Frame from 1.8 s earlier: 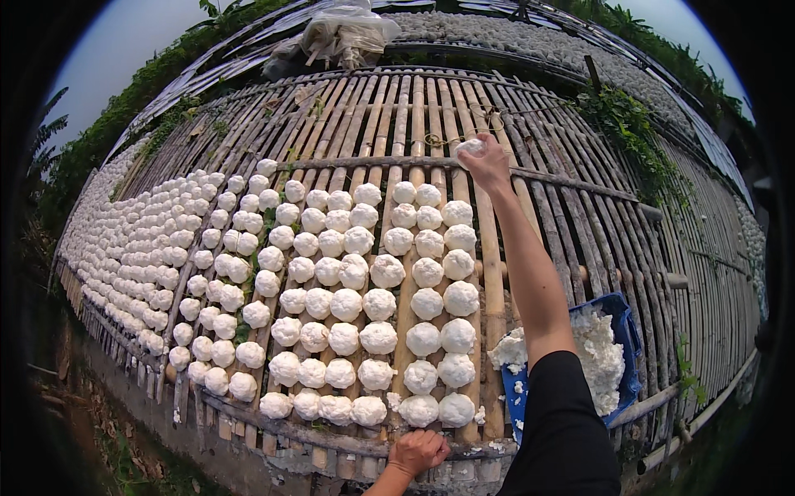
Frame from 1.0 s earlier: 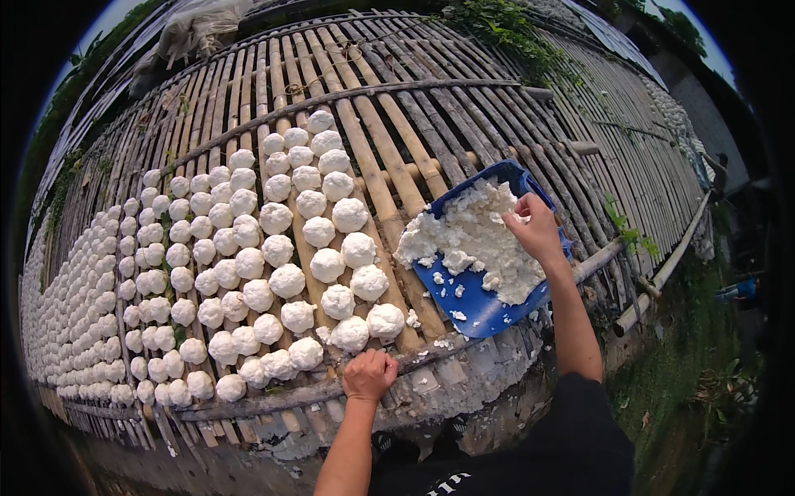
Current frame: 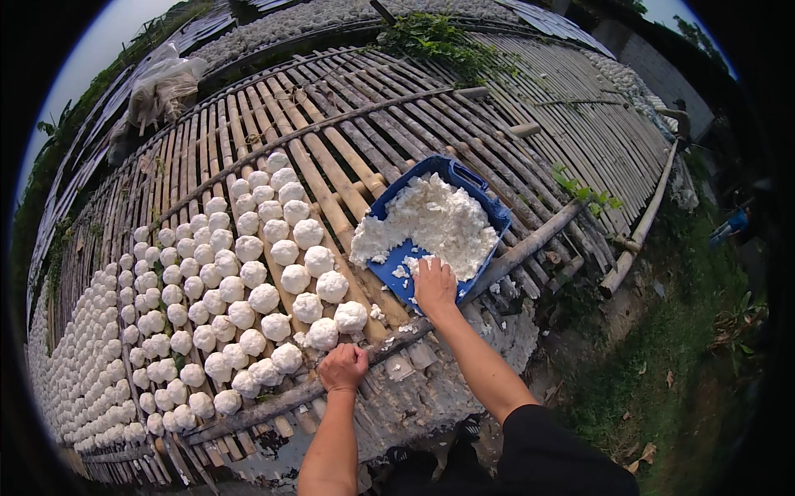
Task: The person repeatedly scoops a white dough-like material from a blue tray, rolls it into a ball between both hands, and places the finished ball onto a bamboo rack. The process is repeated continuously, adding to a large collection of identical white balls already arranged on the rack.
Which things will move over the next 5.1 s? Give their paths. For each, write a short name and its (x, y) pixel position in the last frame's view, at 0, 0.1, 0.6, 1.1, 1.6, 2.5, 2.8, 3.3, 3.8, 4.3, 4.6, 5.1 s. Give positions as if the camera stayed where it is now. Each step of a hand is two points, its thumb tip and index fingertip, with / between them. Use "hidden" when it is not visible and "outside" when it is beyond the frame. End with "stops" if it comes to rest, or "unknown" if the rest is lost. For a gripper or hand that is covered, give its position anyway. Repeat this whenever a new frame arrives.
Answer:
white dough ball: (427, 263) (433, 262) (417, 265) (411, 265) (424, 280) (451, 463) (452, 462) (464, 463) (454, 462) (468, 454) stops
left hand: (356, 348)/(351, 357) (358, 349)/(352, 357) (360, 349)/(355, 356) (362, 349)/(357, 357) (360, 342)/(353, 351) (434, 477)/(451, 451) (439, 463)/(464, 450) (440, 469)/(467, 453) (439, 460)/(472, 444) (439, 466)/(470, 447) (440, 468)/(481, 444) (448, 450)/(482, 437)
right hand: (410, 280)/(430, 260) (421, 272)/(450, 251) (399, 262)/(433, 247) (396, 273)/(400, 258) (418, 271)/(410, 265) outside/(455, 479) outside/(462, 478) outside/(465, 490) outside (475, 493)/(481, 473) (479, 493)/(483, 478) outside/(479, 493)

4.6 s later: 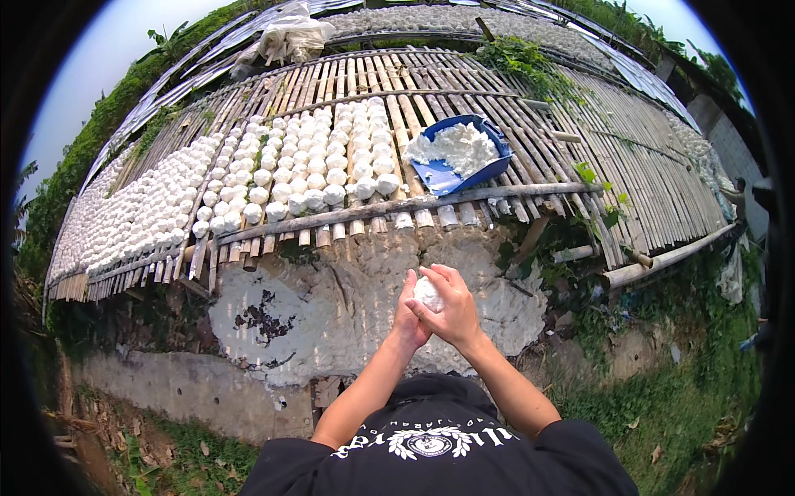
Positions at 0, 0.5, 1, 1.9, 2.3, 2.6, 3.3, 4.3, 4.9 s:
blue plastic scoop tray: (458, 154) (458, 154) (458, 154) (458, 154) (458, 154) (458, 154) (458, 154) (460, 165) (518, 151)
white dough ball: (427, 295) (429, 296) (432, 287) (425, 279) (425, 278) (420, 275) (408, 182) stops
left hand: (399, 271)/(438, 274) (412, 273)/(442, 272) (395, 273)/(432, 268) (408, 255)/(450, 258) (409, 259)/(438, 253) (411, 259)/(438, 254) (370, 206)/(366, 207) (362, 217)/(360, 216) (359, 219)/(356, 218)
right hand: (418, 296)/(426, 274) (412, 305)/(417, 280) (420, 292)/(433, 263) (414, 283)/(418, 262) (408, 292)/(414, 263) (408, 298)/(407, 262) (403, 193)/(408, 175) (503, 154)/(508, 154) (522, 141)/(526, 125)

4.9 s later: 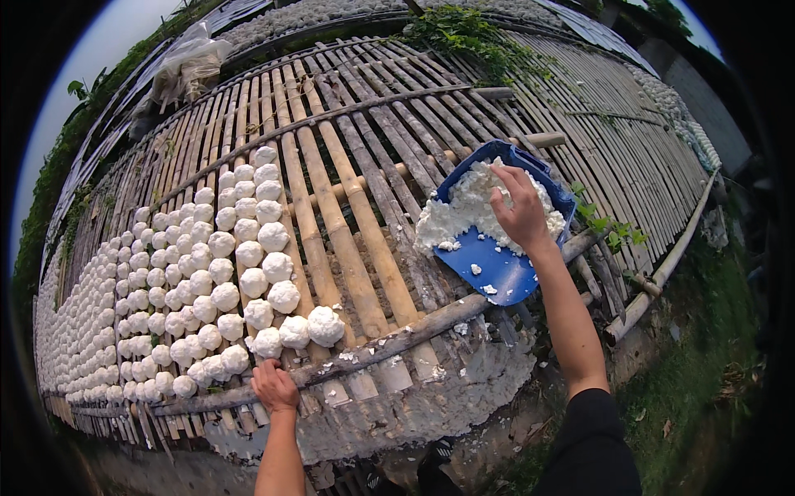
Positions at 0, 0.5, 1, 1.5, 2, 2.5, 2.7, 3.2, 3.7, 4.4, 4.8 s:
white dough ball: hidden (426, 213) (441, 206) (492, 221) (425, 465) outside outside (397, 489) (428, 459) (414, 466) (403, 471)
left hand: (281, 370)/(277, 366) (283, 372)/(278, 367) (284, 372)/(279, 367) (284, 367)/(280, 363) (357, 434)/(385, 431) outside/(360, 483) outside/(362, 481) (362, 464)/(404, 460) (403, 435)/(433, 425) (396, 448)/(425, 437) (396, 460)/(428, 457)
right hand: (500, 198)/(504, 166) (410, 238)/(418, 197) (428, 215)/(440, 190) (506, 202)/(493, 202) (424, 480)/(428, 436) outside outside outside/(378, 495) (419, 487)/(422, 464) outside/(408, 470) (386, 488)/(390, 467)

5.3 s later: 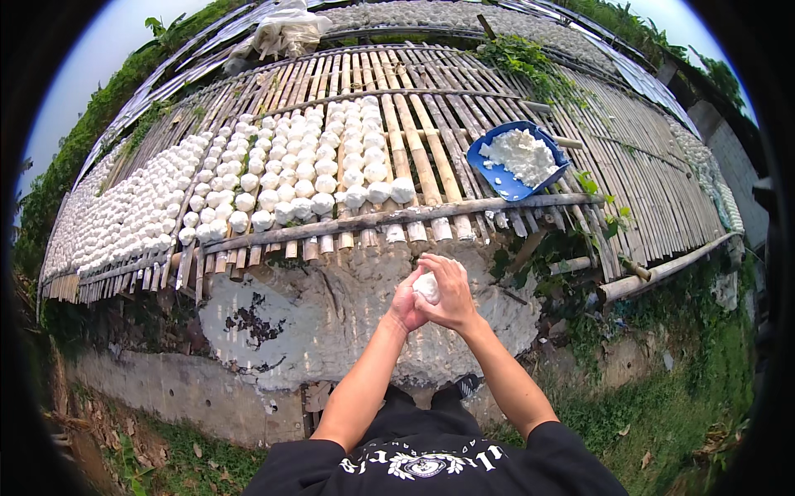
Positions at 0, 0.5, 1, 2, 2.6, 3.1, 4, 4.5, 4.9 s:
white dough ball: (426, 288) (429, 282) (438, 270) (398, 170) stops
white dough ball: hidden hidden hidden hidden (496, 160) (505, 150) (501, 184) stops
left hand: (415, 265)/(446, 267) (410, 261)/(446, 262) (408, 249)/(438, 260) (375, 225)/(369, 230) stops
right hand: (415, 293)/(421, 268) (418, 286)/(424, 265) (433, 282)/(432, 256) (468, 149)/(479, 140) (484, 161)/(495, 149) (502, 154)/(506, 140) (490, 183)/(498, 179) (494, 178)/(502, 174) (487, 184)/(497, 174)

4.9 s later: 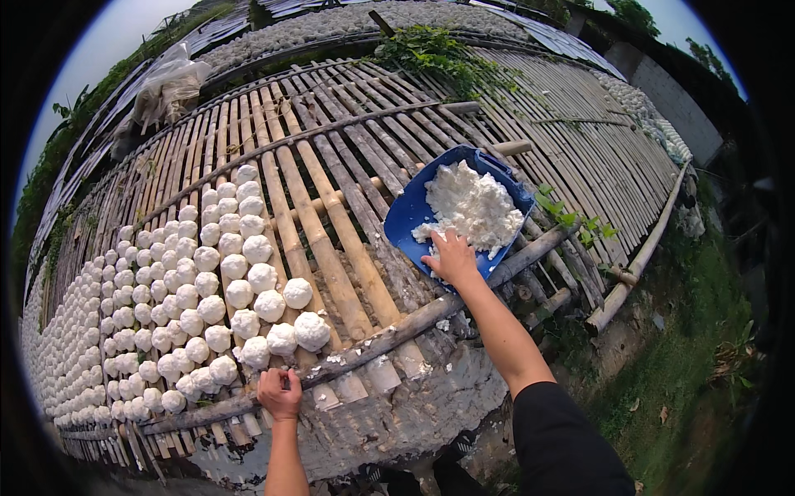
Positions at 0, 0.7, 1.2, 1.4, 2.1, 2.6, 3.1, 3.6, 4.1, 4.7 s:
white dough ball: (445, 246) (458, 228) (391, 471) (397, 478) (397, 486) (402, 487) (407, 490) (407, 488) (401, 486) (395, 452)
left hand: (290, 371)/(286, 380) (292, 367)/(288, 375) (367, 438)/(418, 441) (367, 462)/(404, 451) (363, 468)/(407, 450) (376, 474)/(414, 458) (390, 471)/(424, 453) (372, 475)/(401, 453) (378, 464)/(412, 449) (344, 411)/(374, 406)
right hand: (426, 256)/(436, 236) (446, 215)/(451, 211) outside/(377, 474) outside/(395, 461) outside/(378, 494) outside/(389, 489) outside outside outside (389, 470)/(380, 445)

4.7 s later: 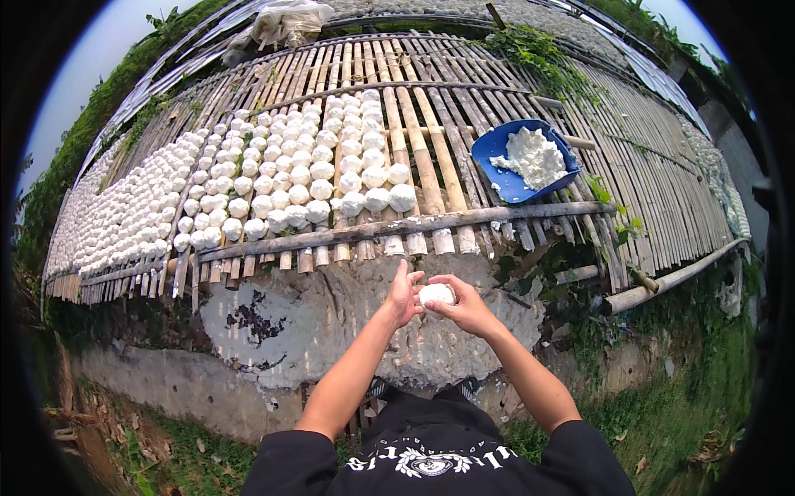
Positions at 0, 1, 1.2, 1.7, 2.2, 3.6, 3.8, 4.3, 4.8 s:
white dough ball: (436, 295) (396, 156) stops
white dough ball: hidden hidden (517, 178) (509, 178) (506, 181) (441, 307) (446, 316) (442, 337) (443, 332)
left hand: (405, 262)/(426, 271) (368, 238)/(363, 241) (365, 239)/(359, 241) (363, 238)/(356, 241) (365, 235)/(359, 238) (420, 275)/(453, 275) (430, 287)/(456, 277) (432, 304)/(460, 308) (428, 306)/(454, 308)
right hand: (429, 303)/(429, 281) (499, 150)/(522, 143) (505, 169)/(529, 167) (496, 175)/(516, 174) (491, 177)/(500, 174) (441, 302)/(446, 272) (469, 288)/(456, 279) (436, 345)/(438, 318) (436, 334)/(452, 307)

